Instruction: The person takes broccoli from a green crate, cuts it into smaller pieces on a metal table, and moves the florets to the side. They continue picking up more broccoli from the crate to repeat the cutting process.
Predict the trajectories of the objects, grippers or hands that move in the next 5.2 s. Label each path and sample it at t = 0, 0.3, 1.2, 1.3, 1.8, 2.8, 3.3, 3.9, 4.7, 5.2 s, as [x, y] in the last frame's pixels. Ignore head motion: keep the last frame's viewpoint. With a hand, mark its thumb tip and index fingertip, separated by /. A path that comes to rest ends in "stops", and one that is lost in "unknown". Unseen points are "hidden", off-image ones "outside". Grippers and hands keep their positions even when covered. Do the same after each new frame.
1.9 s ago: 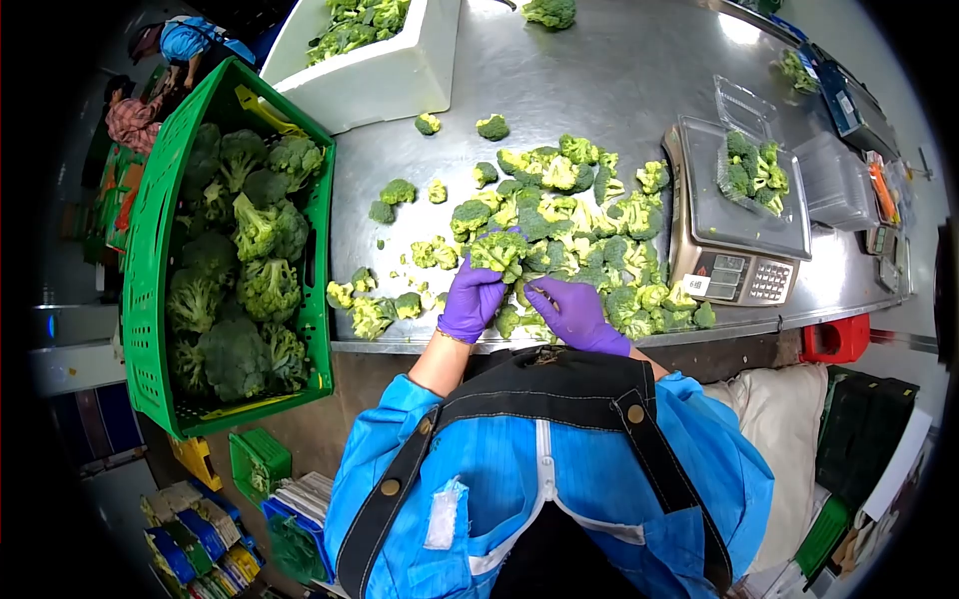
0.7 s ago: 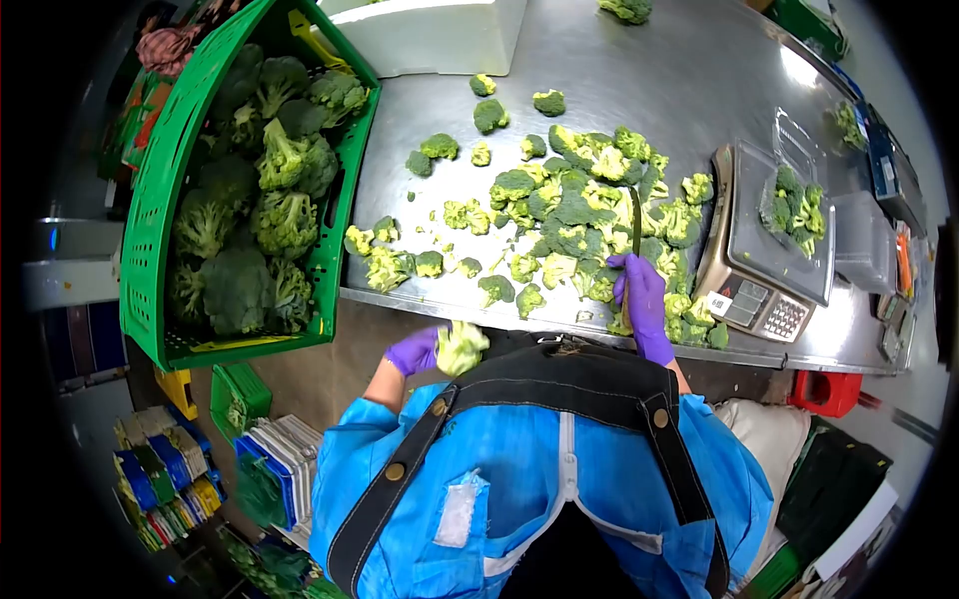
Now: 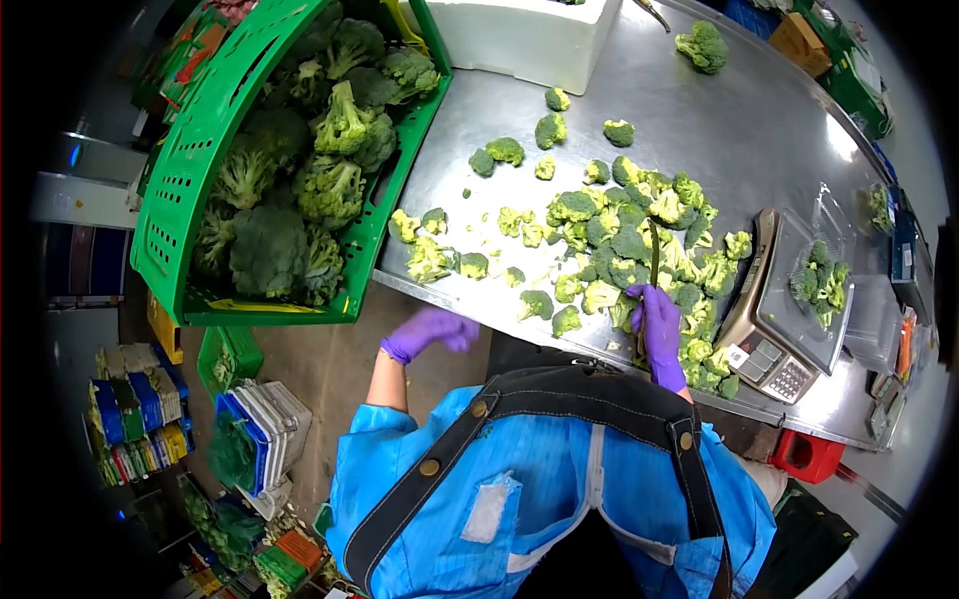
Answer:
dark-bladed knife: [653, 261] [648, 262] [632, 257] [635, 257] [643, 257] [633, 254] [591, 264] [554, 281] [562, 267] [568, 257]
large broccoli head: [268, 252] [268, 252] [268, 252] [268, 252] [263, 250] [501, 227] [498, 238] [507, 228] stops
left hand: [459, 324]/[471, 328] [435, 270]/[427, 242] [384, 295]/[392, 290] [406, 299]/[405, 298] [321, 223]/[288, 208] [467, 201]/[445, 166] [486, 266]/[460, 238] [504, 255]/[495, 237] [510, 269]/[486, 241] [507, 258]/[487, 234]
right hand: [648, 289]/[631, 295] [641, 289]/[626, 295] [629, 284]/[613, 292] [630, 285]/[614, 293] [635, 287]/[621, 292] [628, 286]/[614, 292] [592, 296]/[591, 299] [565, 290]/[568, 289] [570, 289]/[569, 288] [580, 281]/[587, 284]

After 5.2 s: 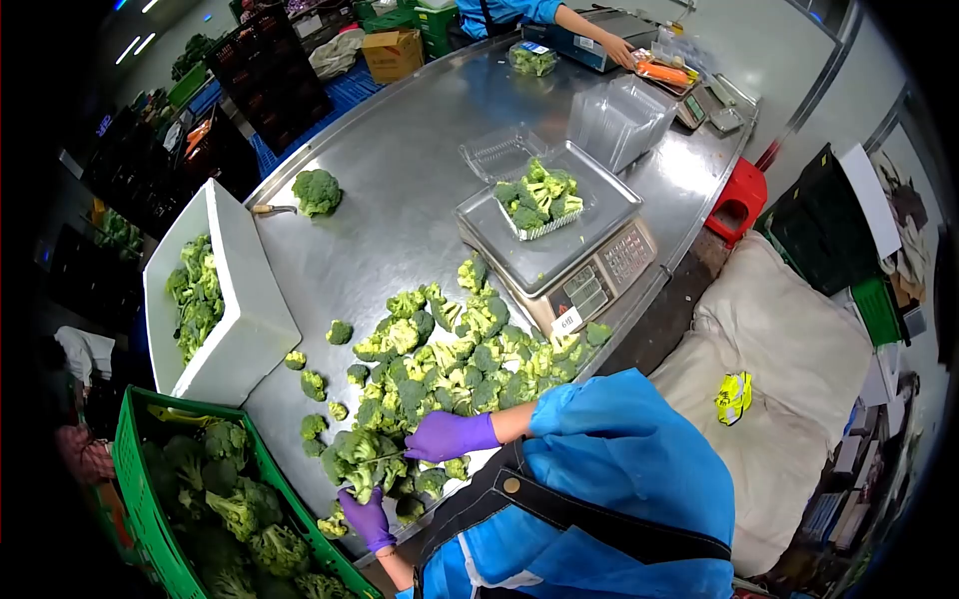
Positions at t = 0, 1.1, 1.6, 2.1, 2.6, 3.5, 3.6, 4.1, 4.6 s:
dark-bladed knife: [388, 455] [389, 471] [371, 438] [387, 467] [394, 466] [405, 463] [406, 463] [384, 446] [409, 464]
large broccoli head: [364, 461] [387, 443] [389, 452] [390, 447] [362, 467] [402, 453] [403, 448] [404, 448] [414, 453]
left hand: [376, 487]/[353, 489] [386, 490]/[364, 483] [376, 503]/[359, 491] [383, 499]/[375, 484] [384, 494]/[383, 482] [389, 498]/[377, 478] [386, 498]/[377, 479] [390, 496]/[375, 482] [403, 496]/[381, 491]
right hand: [409, 457]/[421, 447] [394, 464]/[404, 454] [382, 449]/[395, 444] [397, 465]/[412, 455] [393, 473]/[399, 468] [413, 453]/[428, 449] [416, 460]/[432, 454] [406, 453]/[425, 455] [414, 461]/[432, 456]

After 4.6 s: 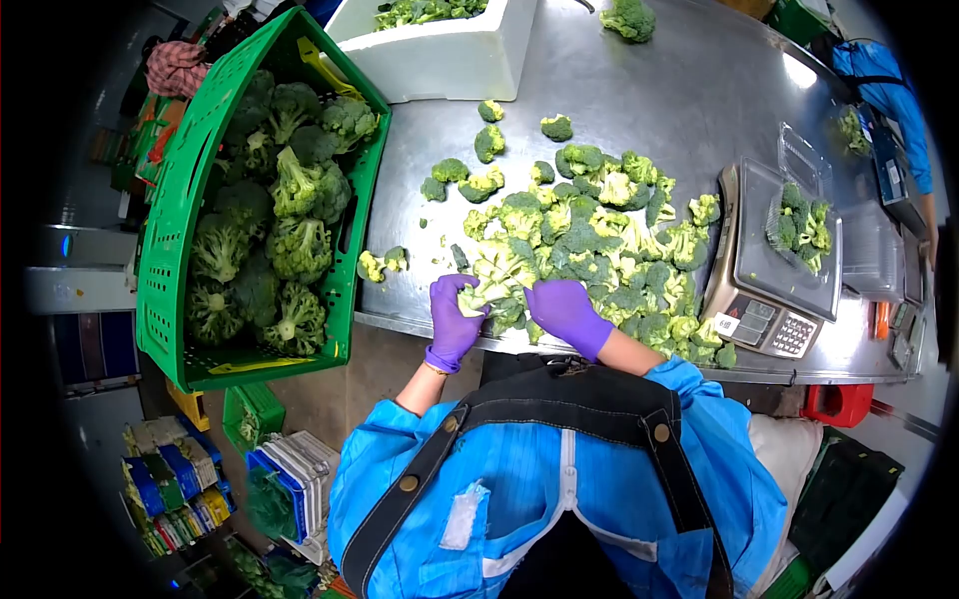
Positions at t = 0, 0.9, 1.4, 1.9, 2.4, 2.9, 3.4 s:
dark-bladed knife: [517, 289] [508, 305] [503, 303] [503, 306] [486, 297] [495, 284] [500, 286]
large broccoli head: [501, 276] [485, 270] [483, 270] [461, 266] [479, 278] [445, 265] [471, 277]
left hand: [483, 309]/[473, 288] [449, 284]/[473, 278] [449, 285]/[472, 275] [448, 292]/[470, 285] [453, 301]/[482, 310] [433, 299]/[447, 310] [453, 307]/[465, 326]
right hand: [527, 292]/[541, 302] [517, 313]/[533, 315] [515, 311]/[532, 312] [514, 317]/[529, 317] [493, 304]/[513, 310] [511, 300]/[523, 302] [512, 299]/[527, 299]

